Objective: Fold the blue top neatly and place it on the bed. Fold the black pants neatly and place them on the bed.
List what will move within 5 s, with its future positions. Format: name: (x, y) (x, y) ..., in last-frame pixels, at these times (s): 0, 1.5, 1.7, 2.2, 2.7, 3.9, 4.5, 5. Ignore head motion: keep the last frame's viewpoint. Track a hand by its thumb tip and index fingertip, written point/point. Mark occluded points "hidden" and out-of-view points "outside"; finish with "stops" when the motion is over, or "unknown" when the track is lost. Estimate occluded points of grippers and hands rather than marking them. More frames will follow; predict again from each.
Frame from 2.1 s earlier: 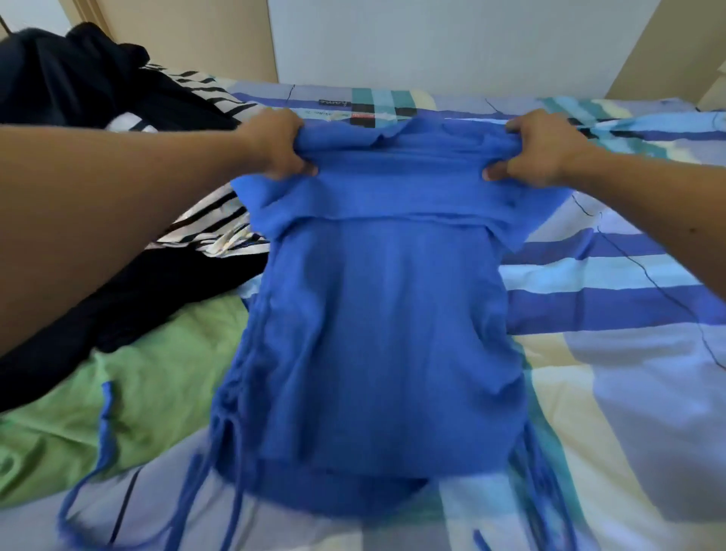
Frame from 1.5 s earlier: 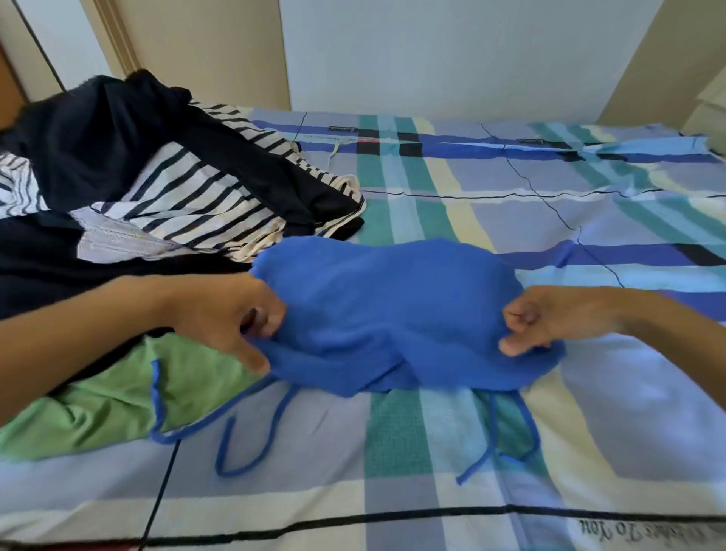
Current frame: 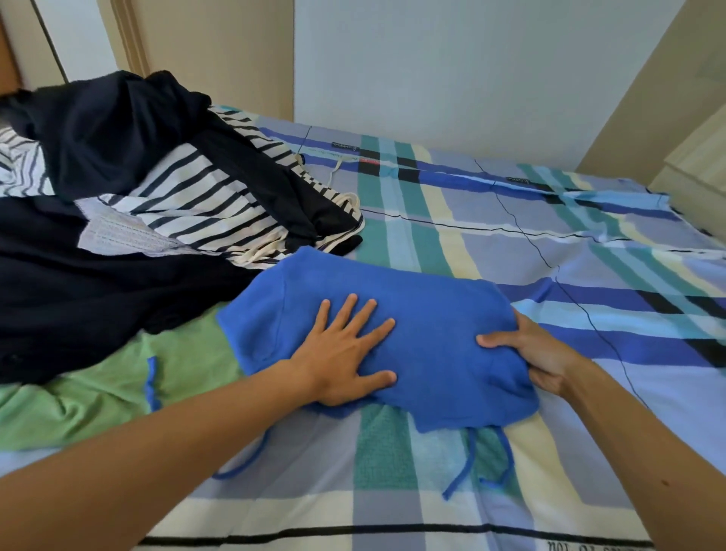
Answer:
blue top with drawstrings: (397, 339) (335, 337) (398, 387) (507, 405) outside outside outside outside
left hand: (390, 373)/(391, 316) (341, 294)/(329, 299) (363, 353)/(321, 330) (405, 346)/(399, 324) outside outside (711, 492)/(674, 385) (483, 327)/(473, 283)
right hand: (473, 343)/(469, 310) (393, 298)/(389, 251) (435, 365)/(421, 321) (471, 366)/(467, 311) outside outside (701, 416)/(712, 391) (563, 314)/(558, 257)

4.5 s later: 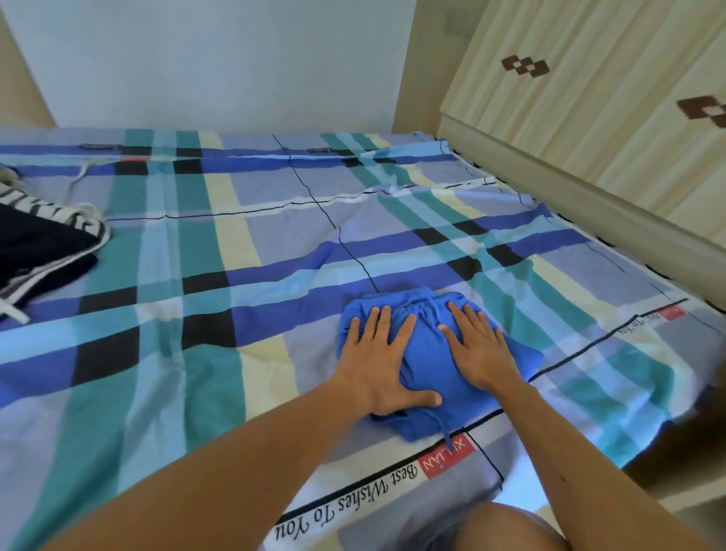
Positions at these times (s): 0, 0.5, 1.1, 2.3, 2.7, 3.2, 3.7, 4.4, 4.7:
blue top with drawstrings: (429, 364) outside stops
black pants: (34, 241) (34, 241) (34, 241) outside (51, 350) (71, 345) (19, 375) (28, 402) (42, 403)
left hand: (441, 394)/(413, 311) (138, 336)/(133, 285) outside outside outside outside outside outside outside
right hand: (443, 328)/(453, 302) (195, 296)/(213, 230) outside outside (96, 295)/(121, 285) (204, 249)/(269, 217) (112, 375)/(85, 368) (3, 399)/(57, 340) (135, 328)/(118, 318)

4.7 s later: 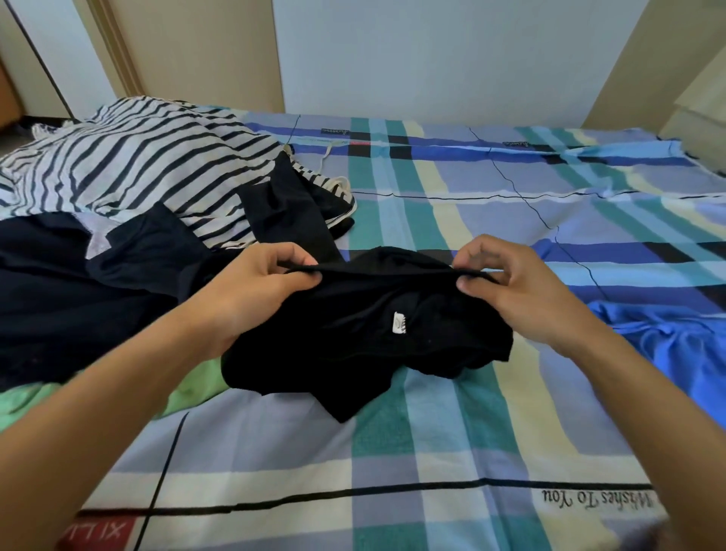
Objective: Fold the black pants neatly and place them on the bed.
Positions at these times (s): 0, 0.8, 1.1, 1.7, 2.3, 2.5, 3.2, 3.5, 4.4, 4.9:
black pants: (357, 324) (357, 324) (391, 217) outside outside outside outside outside (322, 246) (278, 370)
left hand: (323, 276)/(326, 280) (324, 314)/(330, 308) (332, 46)/(320, 57) unknown
right hand: (458, 285)/(454, 274) (466, 299)/(463, 293) (530, 38)/(534, 51) unknown

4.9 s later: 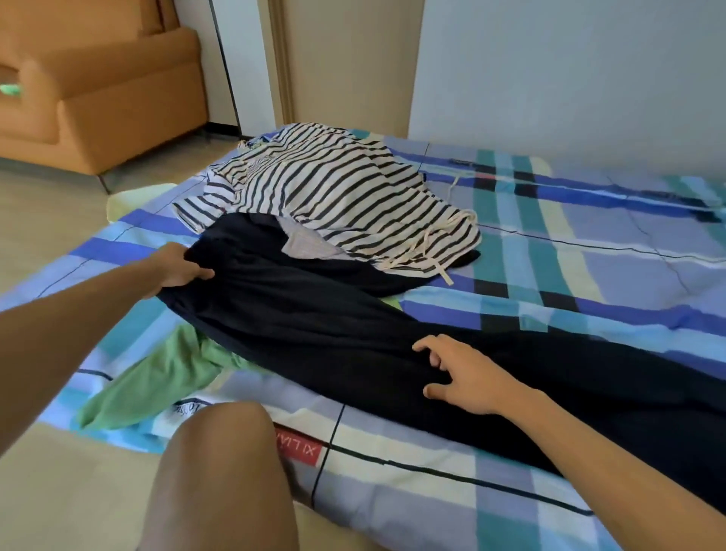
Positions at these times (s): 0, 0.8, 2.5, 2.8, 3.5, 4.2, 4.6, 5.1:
black pants: (414, 369) (501, 398) (476, 383) (544, 400) (593, 442) (563, 380) (533, 390) (509, 380)
left hand: (214, 275)/(197, 270) (459, 346)/(454, 337) unknown
right hand: (421, 391)/(412, 347) (668, 395)/(668, 381) outside outside outside outside outside outside

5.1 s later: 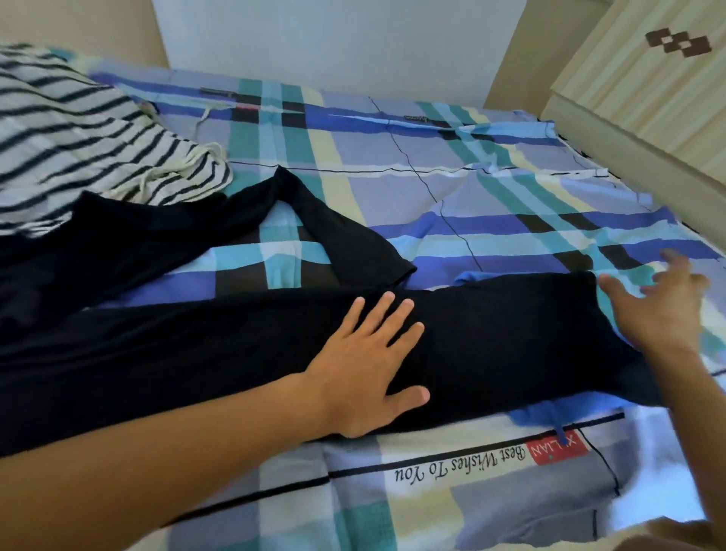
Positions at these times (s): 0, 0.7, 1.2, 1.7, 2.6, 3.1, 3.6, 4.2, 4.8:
black pants: (227, 347) (134, 377) hidden hidden (272, 315) (291, 340) (275, 358) (321, 365) (304, 325)
left hand: (425, 387)/(421, 318) (87, 246)/(10, 176) unknown
right hand: (598, 277)/(654, 257) (408, 231)/(408, 224) unknown

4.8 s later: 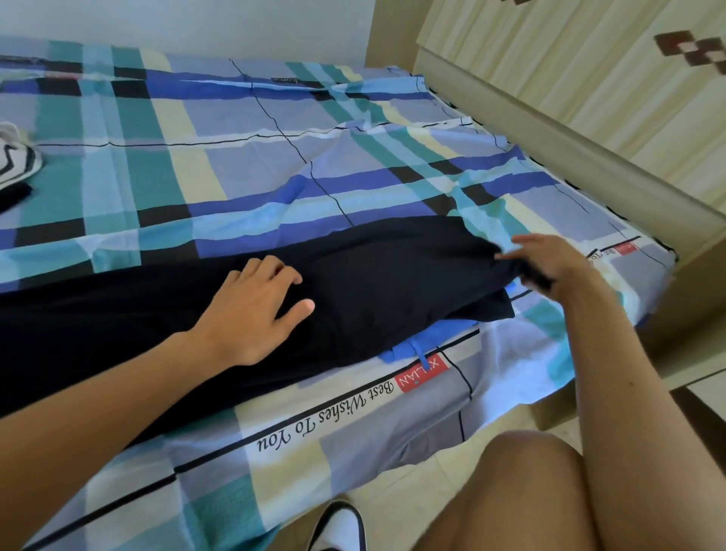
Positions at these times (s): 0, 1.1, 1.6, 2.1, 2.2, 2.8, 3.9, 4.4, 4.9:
black pants: (159, 318) (62, 318) (113, 367) outside outside outside outside outside outside
left hand: (313, 301)/(299, 283) (228, 180)/(281, 222) (147, 278)/(140, 252) outside outside (51, 370)/(19, 301) outside outside outside
right hand: (496, 257)/(501, 246) (315, 230)/(320, 208) (317, 267)/(322, 254) (268, 295)/(295, 269) (253, 300)/(281, 263) (275, 299)/(239, 251) (65, 382)/(46, 379) (14, 432)/(21, 432) outside

